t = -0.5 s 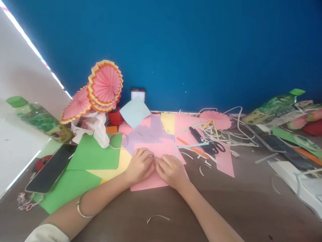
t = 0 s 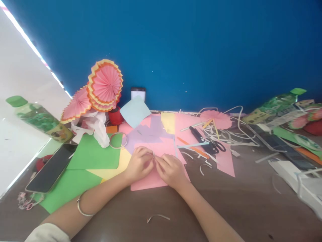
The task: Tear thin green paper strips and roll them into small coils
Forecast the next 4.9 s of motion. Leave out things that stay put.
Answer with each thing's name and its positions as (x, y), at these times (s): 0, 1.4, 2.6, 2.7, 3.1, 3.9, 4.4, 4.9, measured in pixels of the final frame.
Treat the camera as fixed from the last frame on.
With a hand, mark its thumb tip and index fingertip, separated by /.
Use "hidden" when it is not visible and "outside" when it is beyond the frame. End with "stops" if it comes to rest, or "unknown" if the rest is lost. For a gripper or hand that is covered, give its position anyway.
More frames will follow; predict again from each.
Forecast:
thin green paper strip with white backing: (153, 155) (153, 154) (143, 153) (143, 153) (145, 155) (160, 165) (158, 159) (157, 159)
left hand: (152, 160)/(154, 160) (153, 159)/(155, 160) (135, 149)/(134, 154) (135, 149)/(133, 154) (135, 147)/(130, 154) (156, 166)/(158, 168) (155, 161)/(158, 162) (154, 162)/(159, 165)
right hand: (159, 160)/(157, 163) (158, 159)/(156, 159) (198, 144)/(194, 138) (190, 147)/(189, 134) (154, 164)/(154, 150) (164, 166)/(157, 165) (162, 159)/(160, 162) (163, 160)/(159, 162)

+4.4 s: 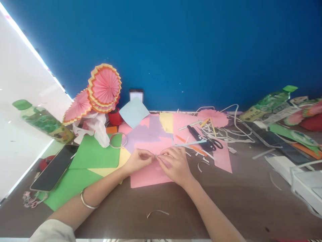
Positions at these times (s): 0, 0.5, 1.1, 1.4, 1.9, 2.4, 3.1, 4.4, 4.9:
thin green paper strip with white backing: (156, 157) (155, 157) (155, 157) (155, 156) (150, 158) (148, 155) (153, 175) (157, 158) (157, 157)
left hand: (154, 158)/(156, 159) (153, 160)/(157, 162) (155, 160)/(158, 162) (152, 159)/(156, 159) (148, 157)/(146, 159) (144, 154)/(144, 155) (152, 160)/(158, 164) (155, 161)/(159, 163) (155, 160)/(159, 162)
right hand: (160, 156)/(159, 160) (161, 157)/(158, 160) (159, 157)/(156, 160) (161, 155)/(159, 157) (178, 144)/(176, 147) (177, 147)/(178, 136) (165, 173)/(161, 158) (162, 159)/(161, 160) (161, 160)/(159, 159)

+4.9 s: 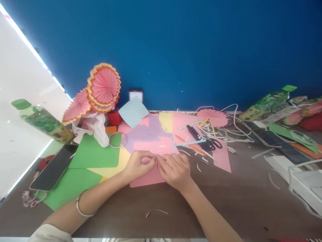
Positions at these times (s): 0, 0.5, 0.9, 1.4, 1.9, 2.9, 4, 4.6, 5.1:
thin green paper strip with white backing: (156, 157) (156, 157) (156, 157) (156, 155) (156, 158) (159, 154) (168, 166) (197, 167) (214, 168)
left hand: (154, 159)/(158, 162) (154, 159)/(158, 163) (155, 159)/(159, 162) (154, 158)/(158, 165) (153, 159)/(157, 164) (155, 158)/(157, 166) (150, 151)/(159, 162) (165, 145)/(163, 146) (178, 136)/(180, 141)
right hand: (160, 159)/(158, 159) (160, 159)/(158, 157) (161, 158)/(157, 156) (160, 157)/(158, 156) (161, 157)/(157, 158) (176, 145)/(173, 145) (168, 164)/(165, 166) (204, 137)/(200, 136) (199, 139)/(190, 136)

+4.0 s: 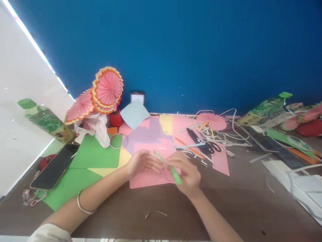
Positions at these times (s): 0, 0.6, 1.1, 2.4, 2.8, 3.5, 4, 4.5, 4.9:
thin green paper strip with white backing: (169, 167) (196, 169) (213, 170) (151, 146) (142, 146) stops
left hand: (150, 152)/(159, 163) (165, 147)/(163, 148) (178, 138)/(180, 144) (148, 176)/(149, 161) (150, 180)/(149, 161) (149, 179)/(149, 160) (150, 180)/(149, 160) (151, 184)/(149, 162) (151, 184)/(149, 162)
right hand: (168, 166)/(166, 167) (204, 140)/(200, 139) (198, 141)/(190, 139) (146, 147)/(148, 149) (139, 149)/(146, 151) (141, 149)/(147, 150) stops

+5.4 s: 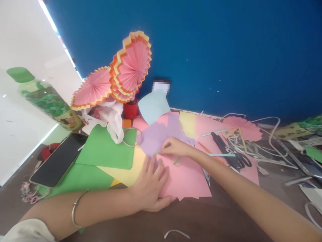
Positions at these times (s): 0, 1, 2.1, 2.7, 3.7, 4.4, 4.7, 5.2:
thin green paper strip with white backing: (163, 152) (163, 151) (163, 150) (164, 150) (170, 155) (169, 155) (169, 155) (170, 152)
pink square paper sheet: (179, 175) (179, 175) (179, 175) (179, 175) (185, 171) stops
left hand: (173, 199)/(169, 168) (173, 200)/(169, 169) (169, 193)/(169, 167) (169, 193)/(168, 168) (170, 198)/(169, 172) (169, 198)/(169, 173) (168, 198)/(169, 174) (170, 192)/(172, 166)
right hand: (161, 152)/(170, 155) (162, 152)/(169, 155) (166, 149)/(168, 152) (166, 149)/(169, 152) (172, 152)/(172, 155) (169, 149)/(172, 152) stops

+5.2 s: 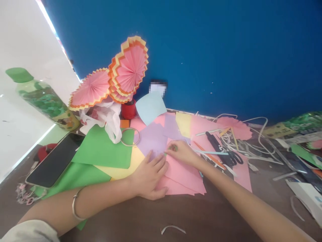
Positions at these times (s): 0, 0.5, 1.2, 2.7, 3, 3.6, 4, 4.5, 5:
thin green paper strip with white backing: (167, 151) (168, 151) (167, 148) (168, 142) (171, 142) (183, 139) (186, 139) (188, 142) (187, 146)
pink square paper sheet: (181, 168) (181, 169) (180, 169) (175, 170) (178, 170) (180, 172) (180, 179) (169, 174) (167, 176)
left hand: (167, 189)/(169, 164) (168, 194)/(169, 165) (168, 195)/(169, 166) (162, 172)/(167, 167) (171, 150)/(168, 143) (181, 143)/(177, 144) (185, 140)/(183, 144) (184, 144)/(186, 149) (183, 148)/(184, 151)
right hand: (166, 150)/(168, 153) (169, 148)/(168, 150) (166, 146)/(167, 148) (169, 139)/(171, 141) (176, 137)/(178, 141) (193, 138)/(191, 138) (193, 140)/(189, 140) (193, 145)/(188, 143) (193, 147)/(187, 148)

